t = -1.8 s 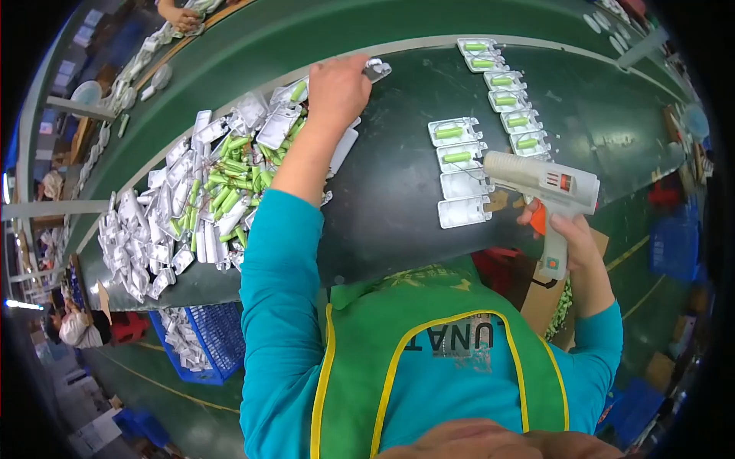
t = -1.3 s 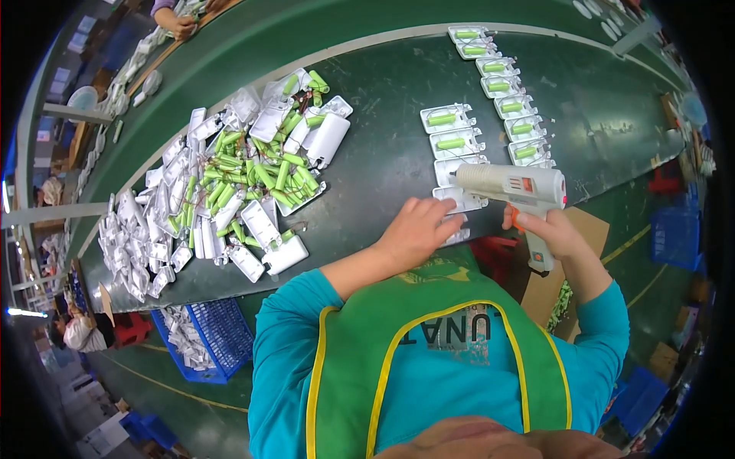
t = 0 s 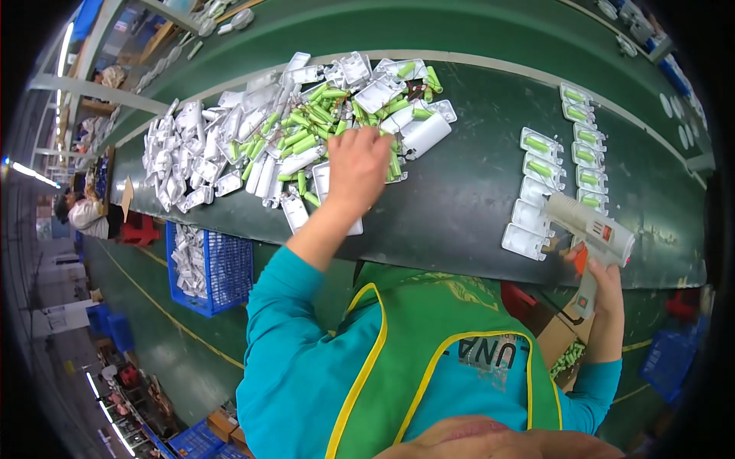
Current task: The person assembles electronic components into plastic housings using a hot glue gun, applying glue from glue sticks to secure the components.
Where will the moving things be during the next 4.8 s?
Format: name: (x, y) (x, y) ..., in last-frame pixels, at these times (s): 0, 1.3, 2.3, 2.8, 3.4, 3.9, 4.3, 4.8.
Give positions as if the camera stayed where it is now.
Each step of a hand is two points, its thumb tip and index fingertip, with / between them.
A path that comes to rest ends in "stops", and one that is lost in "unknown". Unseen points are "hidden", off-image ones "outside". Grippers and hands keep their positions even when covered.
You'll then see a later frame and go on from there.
white hot glue gun: (595, 233) (594, 254) (593, 245) (593, 246) (595, 244) (592, 248) (606, 253) (580, 270)
white housing with green battery: (541, 145) (541, 145) (541, 145) (541, 145) (559, 146) (554, 141) stops
white housing with green battery: (543, 171) (543, 171) (543, 171) (543, 171) (543, 171) (559, 168) stops
green battery with wires: hidden (428, 113) (428, 113) (428, 113) (428, 113) (428, 113) (435, 115) (453, 93)
left hand: (386, 152)/(390, 143) (533, 200)/(537, 194) (533, 196)/(537, 183) (529, 183)/(536, 173) (539, 166)/(536, 165) (538, 167)/(543, 159) (427, 120)/(429, 109) (452, 112)/(453, 97)
right hand: (592, 260)/(582, 242) (585, 276)/(578, 259) (580, 263)/(574, 250) (579, 265)/(574, 254) (583, 262)/(577, 250) (577, 269)/(574, 259) (601, 282)/(587, 259) (570, 296)/(563, 277)

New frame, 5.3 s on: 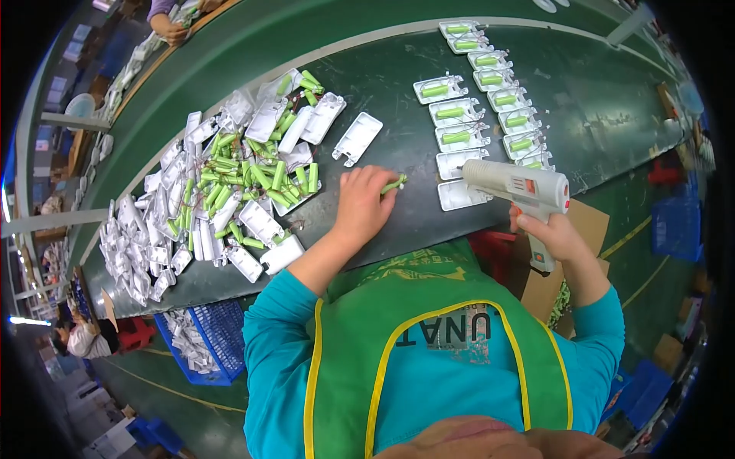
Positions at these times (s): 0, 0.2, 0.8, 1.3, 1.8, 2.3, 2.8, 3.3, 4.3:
white hot glue gun: (527, 188) (534, 188) (539, 186) (539, 193) (552, 184) (541, 196) (533, 205) (536, 184) (489, 138)
white plastic housing: (457, 165) (457, 165) (457, 165) (457, 165) (468, 149) stops
white plastic housing: (463, 195) (463, 195) (463, 195) (463, 195) (463, 195) (464, 171) (466, 172) (460, 178) (460, 178)
green battery with wires: (393, 185) (436, 174) (461, 164) (461, 162) (459, 150) stops
left hand: (392, 193)/(394, 179) (436, 181)/(438, 170) (452, 170)/(451, 164) (454, 169)/(453, 162) (458, 153)/(454, 144) (453, 194)/(452, 174) (456, 198)/(456, 162) (481, 229)/(475, 221) (473, 221)/(477, 195)
right hand: (518, 221)/(515, 204) (526, 221)/(523, 203) (532, 217)/(524, 207) (530, 224)/(526, 213) (550, 214)/(535, 194) (536, 230)/(526, 217) (523, 240)/(527, 211) (535, 216)/(520, 190) unknown

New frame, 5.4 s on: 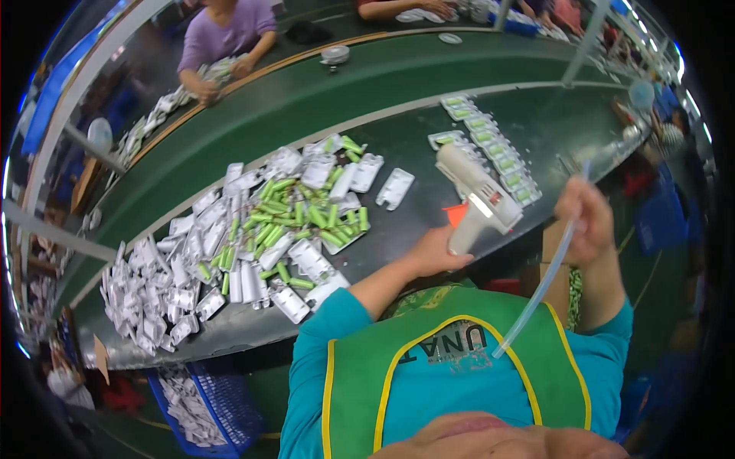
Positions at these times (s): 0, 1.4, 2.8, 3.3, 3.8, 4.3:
white hot glue gun: (482, 197) (497, 189) (532, 216) (538, 212) (543, 216) (545, 223)
translucent glue stick: (551, 273) (596, 218) (618, 205) (613, 196) (621, 209) (625, 224)
green battery with wires: hidden hidden hidden (366, 195) (469, 209) (478, 210)
left hand: (469, 261)/(463, 233) (509, 254)/(497, 231) (356, 225)/(346, 217) (359, 196)/(354, 182) (466, 215)/(461, 204) (475, 217)/(474, 210)
right hand: (582, 180)/(577, 195) (548, 211)/(541, 190) (534, 241)/(527, 228) (544, 234)/(529, 223) (547, 236)/(533, 227) (544, 247)/(536, 235)

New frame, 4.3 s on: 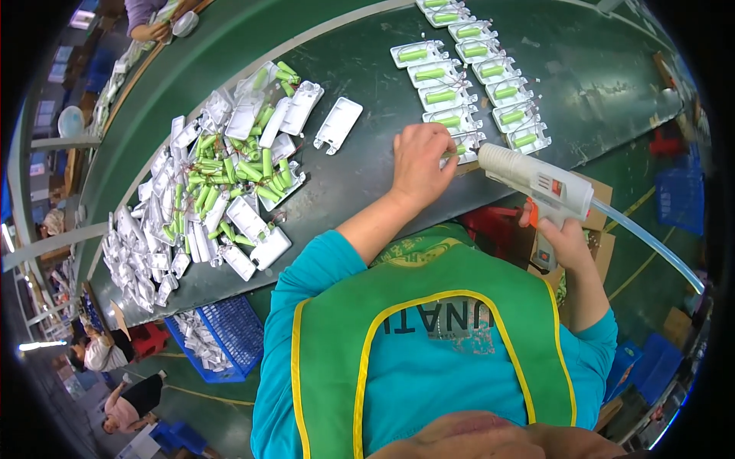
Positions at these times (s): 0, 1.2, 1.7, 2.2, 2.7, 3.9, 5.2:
white hot glue gun: (547, 188) (565, 183) (571, 184) (581, 190) (602, 208) (604, 195) (591, 167)
translucent glue stick: (650, 240) (654, 228) (616, 231) (616, 244) (624, 266) (622, 259) (618, 230)
white housing with green battery: (417, 53) (417, 53) (417, 53) (417, 53) (417, 53) (417, 53) (387, 5)
white housing with green battery: (434, 75) (434, 75) (434, 75) (434, 75) (434, 75) (434, 75) (416, 16)
white plastic housing: (444, 98) (444, 98) (444, 98) (444, 98) (444, 98) (444, 98) (431, 33)
white plastic housing: (451, 122) (451, 122) (451, 122) (451, 122) (451, 122) (451, 122) (437, 51)
white plastic housing: (464, 148) (464, 148) (472, 149) (475, 149) (517, 184) (542, 158) (542, 158)
green battery with wires: (447, 122) (447, 122) (447, 122) (447, 122) (447, 122) (447, 122) (429, 52)
green battery with wires: (456, 150) (453, 152) (464, 149) (463, 149) (508, 186) (541, 157) (541, 157)
left hand: (453, 158)/(451, 150) (456, 166)/(451, 134) (444, 161)/(461, 155) (445, 172)/(449, 165) (487, 208)/(492, 201) (499, 186)/(515, 164) (446, 68)/(433, 20)
right hand: (537, 223)/(532, 199) (564, 211)/(544, 194) (584, 213)/(556, 198) (591, 223)/(569, 204) (604, 241)/(588, 218) (604, 227)/(591, 205) (594, 197)/(583, 176)

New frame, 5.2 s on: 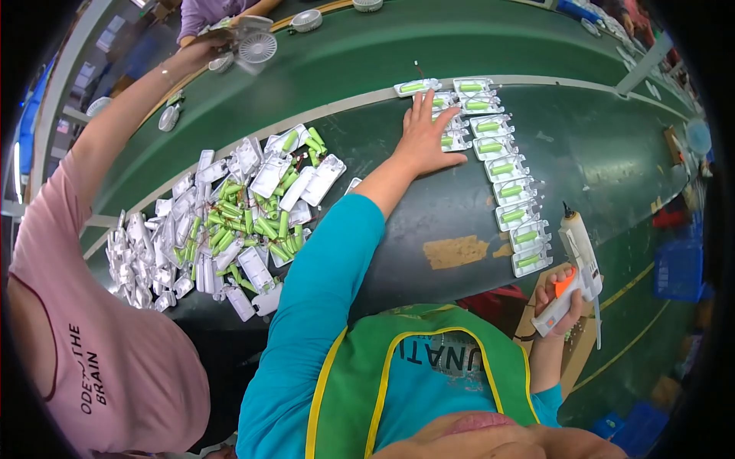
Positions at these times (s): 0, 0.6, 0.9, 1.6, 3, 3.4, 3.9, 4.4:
white hot glue gun: (580, 262) (576, 263) (578, 260) (563, 246) (583, 263) (582, 253) (579, 241) (579, 249)
translucent glue stick: (597, 321) (589, 325) (590, 322) (607, 326) (603, 356) (605, 346) (606, 330) (601, 335)
white housing with green battery: (416, 87) (430, 82) (437, 82) (429, 82) stops
left hand: (460, 157)/(456, 108) (416, 81)/(410, 66) (421, 83)/(416, 66) (528, 308)/(541, 274) (535, 324)/(553, 293) (537, 319)/(552, 288) (542, 308)/(555, 273) (538, 312)/(547, 285)
right hand: (579, 290)/(571, 270) (569, 288)/(563, 268) (572, 288)/(565, 270) (562, 250)/(553, 222) (539, 178)/(536, 168) (536, 183)/(536, 175) (556, 238)/(556, 224) (518, 254)/(525, 224)

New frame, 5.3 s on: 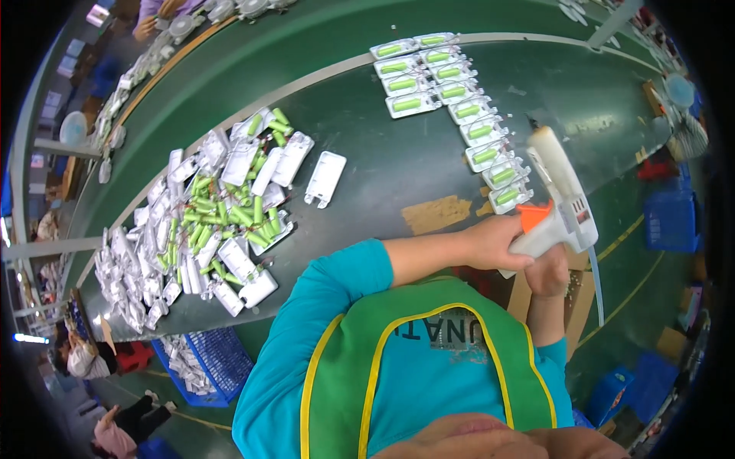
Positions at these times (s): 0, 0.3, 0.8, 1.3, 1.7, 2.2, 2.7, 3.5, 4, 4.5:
white hot glue gun: (564, 195) (568, 211) (576, 179) (571, 185) (554, 191) (557, 196) (557, 196) (564, 194) (564, 193) (568, 197)
translucent glue stick: (597, 285) (581, 297) (620, 266) (621, 265) (619, 260) (618, 263) (618, 269) stops
white plastic housing: (325, 179) (325, 179) (371, 170) (423, 221) (423, 221) (423, 221) (423, 221) (450, 219) (460, 174) (466, 164)
white plastic housing: hidden hidden (329, 160) (365, 203) (365, 203) (365, 203) (422, 160) (440, 146) stops
white plastic housing: (292, 158) (292, 158) (319, 150) (375, 141) (387, 153) (367, 158) (412, 132) (431, 124) stops
left hand: (530, 264)/(538, 232) (453, 227)/(446, 205) (368, 200)/(358, 171) (365, 162)/(376, 147) (374, 140)/(380, 139) (368, 188)/(381, 177) (414, 159)/(420, 145) (445, 231)/(461, 211) (444, 199)/(447, 184) (448, 190)/(452, 177)
right hand: (561, 264)/(550, 206) (553, 240)/(542, 197) (577, 216)/(558, 176) (572, 225)/(549, 182) (555, 229)/(528, 194) (557, 232)/(534, 198) (556, 233)/(534, 197) (560, 228)/(539, 197) (562, 226)/(540, 194) (565, 229)/(545, 198)

